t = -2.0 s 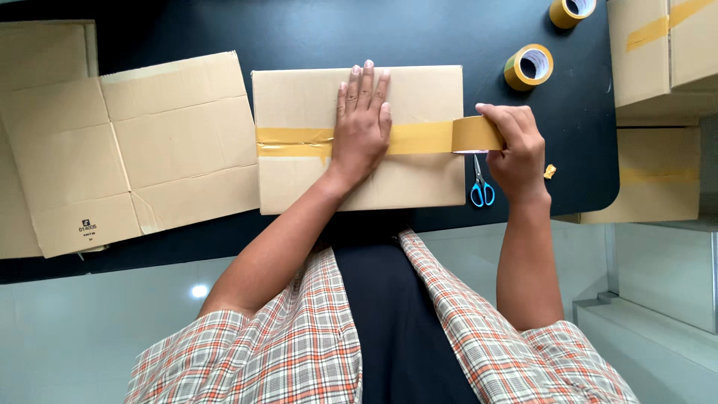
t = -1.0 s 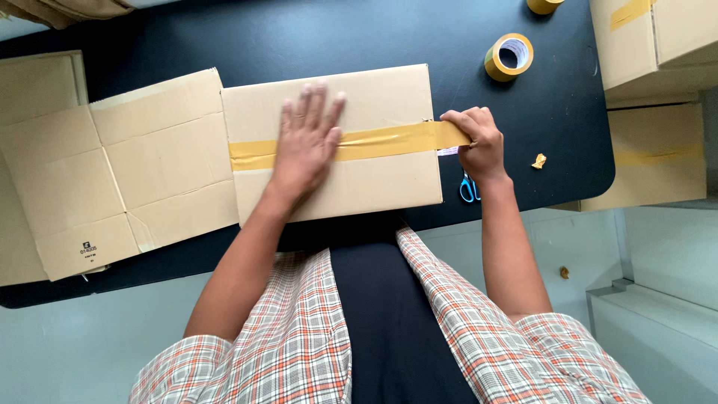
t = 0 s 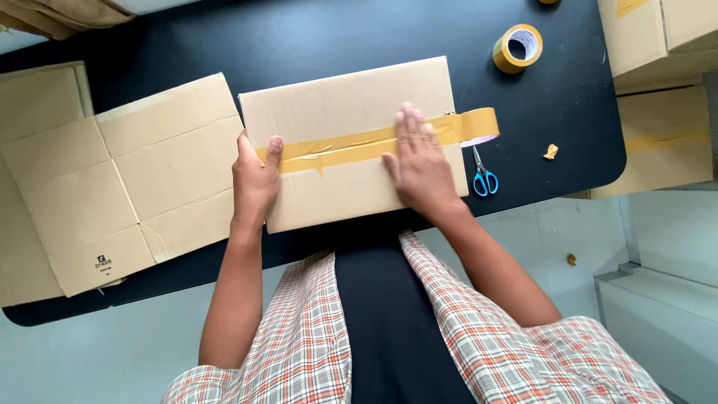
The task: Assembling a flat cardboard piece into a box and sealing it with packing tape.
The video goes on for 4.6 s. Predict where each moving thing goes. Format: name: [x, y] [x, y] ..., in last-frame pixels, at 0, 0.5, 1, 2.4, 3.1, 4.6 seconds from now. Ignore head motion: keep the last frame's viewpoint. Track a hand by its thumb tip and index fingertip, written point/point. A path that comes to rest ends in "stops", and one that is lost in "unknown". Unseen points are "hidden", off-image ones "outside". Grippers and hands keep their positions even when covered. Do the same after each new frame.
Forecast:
cardboard box: [355, 146] [332, 176] [327, 188] [267, 206] [267, 206] [314, 144]
brown packing tape roll: [478, 127] [444, 143] [425, 148] [359, 145] [295, 67] [471, 107]
blue-handled scissors: [482, 175] [482, 175] [482, 175] [369, 187] [414, 141] [481, 175]
left hand: [280, 137]/[254, 128] [356, 152]/[365, 129] [406, 175]/[412, 158] [350, 147]/[347, 134] [294, 102]/[289, 95] [270, 145]/[199, 121]
right hand: [384, 154]/[398, 116] [440, 155]/[439, 156] [435, 154]/[433, 151] [355, 187]/[367, 204] [416, 158]/[431, 144] [450, 115]/[430, 115]

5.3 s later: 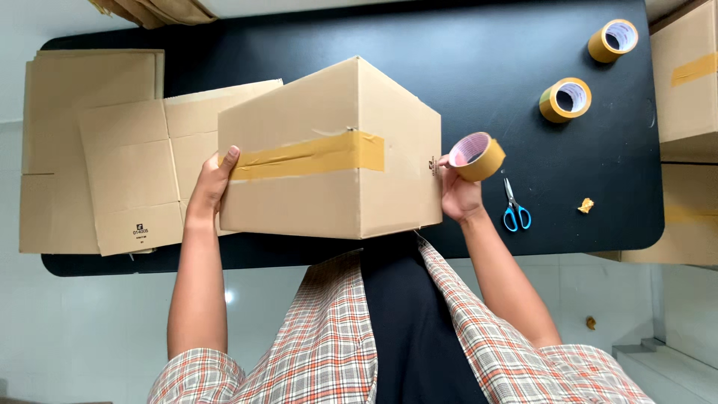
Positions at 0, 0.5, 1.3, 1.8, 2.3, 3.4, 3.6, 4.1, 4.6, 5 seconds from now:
cardboard box: [331, 155] [401, 141] [346, 122] [373, 154] [367, 146] [370, 161] [367, 160] [366, 158] [368, 168] [373, 169]
brown packing tape roll: [477, 157] [508, 127] [471, 139] [499, 145] [486, 164] [446, 175] [449, 172] [459, 106] [412, 149] [401, 171]
left hand: [242, 145]/[245, 146] [316, 125]/[314, 109] [247, 133]/[253, 129] [292, 130]/[300, 132] [348, 133]/[339, 97] [321, 194]/[320, 171] [278, 208]/[300, 189] [306, 202]/[290, 180] [321, 201]/[326, 173] [339, 196]/[321, 166]
right hand: [459, 156]/[440, 161] [499, 137]/[477, 138] [457, 140]/[439, 143] [486, 145]/[468, 145] [477, 163]/[460, 166] [443, 163]/[441, 183] [443, 156]/[442, 184] [455, 107]/[431, 108] [413, 144]/[412, 162] [407, 161]/[393, 168]

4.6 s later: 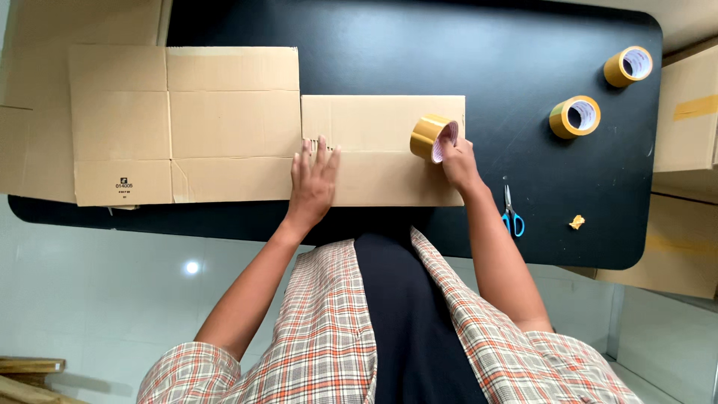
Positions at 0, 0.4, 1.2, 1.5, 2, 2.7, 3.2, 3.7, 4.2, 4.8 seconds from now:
cardboard box: [384, 150] [390, 153] [400, 154] [402, 157] [408, 156] [407, 158] [403, 158] [402, 158] [405, 158] [410, 155]
brown packing tape roll: [434, 138] [421, 160] [393, 157] [371, 152] [368, 154] [386, 152] [381, 152] stops
left hand: [329, 178]/[340, 149] [349, 176]/[335, 141] [385, 166]/[384, 158] [347, 141]/[346, 146] [337, 149]/[337, 154] [285, 152]/[288, 154] [290, 155]/[293, 155] [322, 156]/[324, 157] [323, 161]/[312, 152] [352, 122]/[328, 119]
right hand: [437, 133]/[431, 152] [429, 150]/[412, 156] [391, 150]/[389, 161] [370, 196]/[387, 132] [384, 164]/[387, 144] [403, 152]/[379, 138] [392, 149]/[371, 139] [390, 149]/[371, 139] [389, 149]/[372, 140] [397, 154]/[375, 121]

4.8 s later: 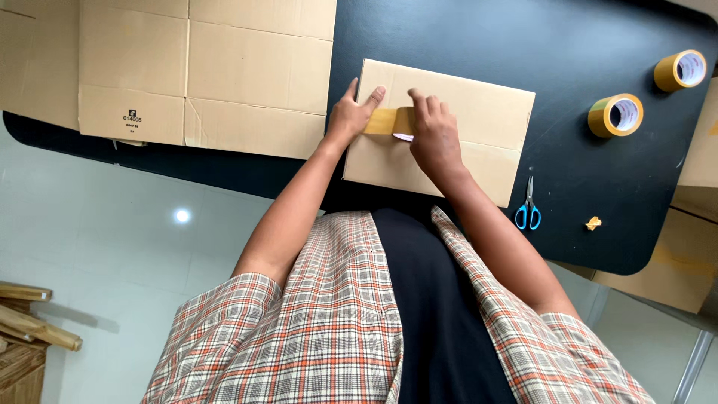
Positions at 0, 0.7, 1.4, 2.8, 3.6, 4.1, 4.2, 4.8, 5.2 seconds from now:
cardboard box: [439, 134] [445, 138] [437, 143] [415, 139] [417, 132] [399, 133] [393, 129] [386, 123] [379, 125]
brown packing tape roll: [411, 123] [433, 134] [447, 146] [445, 146] [464, 145] [471, 147] [465, 140] [479, 137] [469, 136]
left hand: [383, 88]/[355, 82] [380, 85]/[356, 70] [386, 96]/[362, 65] [379, 99]/[375, 63] [402, 102]/[398, 63] [401, 104]/[390, 70] [420, 107]/[415, 72] [415, 106]/[416, 73] [431, 111]/[434, 78]
right hand: [427, 130]/[412, 91] [451, 148]/[450, 106] [458, 157]/[466, 114] [459, 154]/[459, 126] [487, 160]/[480, 124] [481, 151]/[493, 126] [476, 147]/[489, 119] [494, 143]/[504, 116] [482, 141]/[489, 114]

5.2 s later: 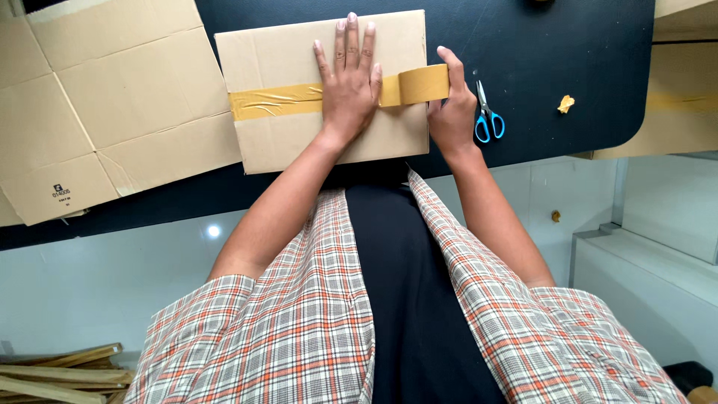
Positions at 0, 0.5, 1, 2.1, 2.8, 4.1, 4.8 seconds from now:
cardboard box: [325, 93] [325, 95] [329, 96] [318, 90] [306, 97] [305, 92] [336, 100]
brown packing tape roll: [424, 84] [426, 86] [427, 84] [418, 78] [440, 79] [417, 79] [425, 83]
left hand: [379, 64]/[372, 24] [377, 67]/[370, 27] [378, 66]/[372, 24] [369, 63]/[361, 22] [366, 66]/[355, 26] [256, 93]/[255, 46] [378, 97]/[381, 55]
right hand: [440, 86]/[440, 53] [440, 91]/[436, 91] [438, 88]/[437, 100] [436, 84]/[428, 99] [462, 83]/[456, 91] [423, 84]/[414, 82] [430, 87]/[425, 95]

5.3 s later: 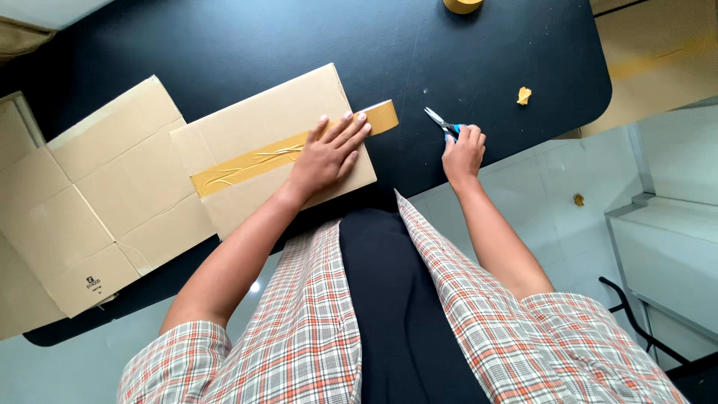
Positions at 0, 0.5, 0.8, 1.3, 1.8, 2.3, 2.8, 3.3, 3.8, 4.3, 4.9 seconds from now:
cardboard box: [278, 154] [328, 146] [335, 152] [289, 164] [268, 167] [268, 167] [268, 167] [268, 167] [268, 167] [268, 167] [308, 115]
brown packing tape roll: [379, 118] [397, 110] [398, 117] [359, 111] [345, 124] [342, 117] [346, 106] [303, 75] [358, 113] [411, 142] [428, 119]
blue-handled scissors: [448, 127] [471, 126] [471, 126] [440, 102] [388, 165] [359, 155] [346, 145] [399, 111] [431, 146] stops
left hand: [358, 153]/[371, 126] [374, 150]/[389, 123] [381, 148]/[380, 134] [358, 137]/[343, 134] [348, 122]/[344, 114] [342, 113]/[334, 108] [343, 106]/[336, 102] [304, 102]/[294, 100] [350, 138]/[350, 136] [322, 170]/[316, 145] [225, 132]/[201, 119]
right hand: [449, 137]/[460, 128] [408, 117]/[402, 110] [408, 121]/[407, 113] [453, 115]/[454, 102] [397, 180]/[393, 175] [348, 161]/[356, 171] [336, 154]/[343, 161] [400, 125]/[403, 120] [394, 129]/[374, 132] [416, 145]/[431, 138] [400, 108]/[391, 101]

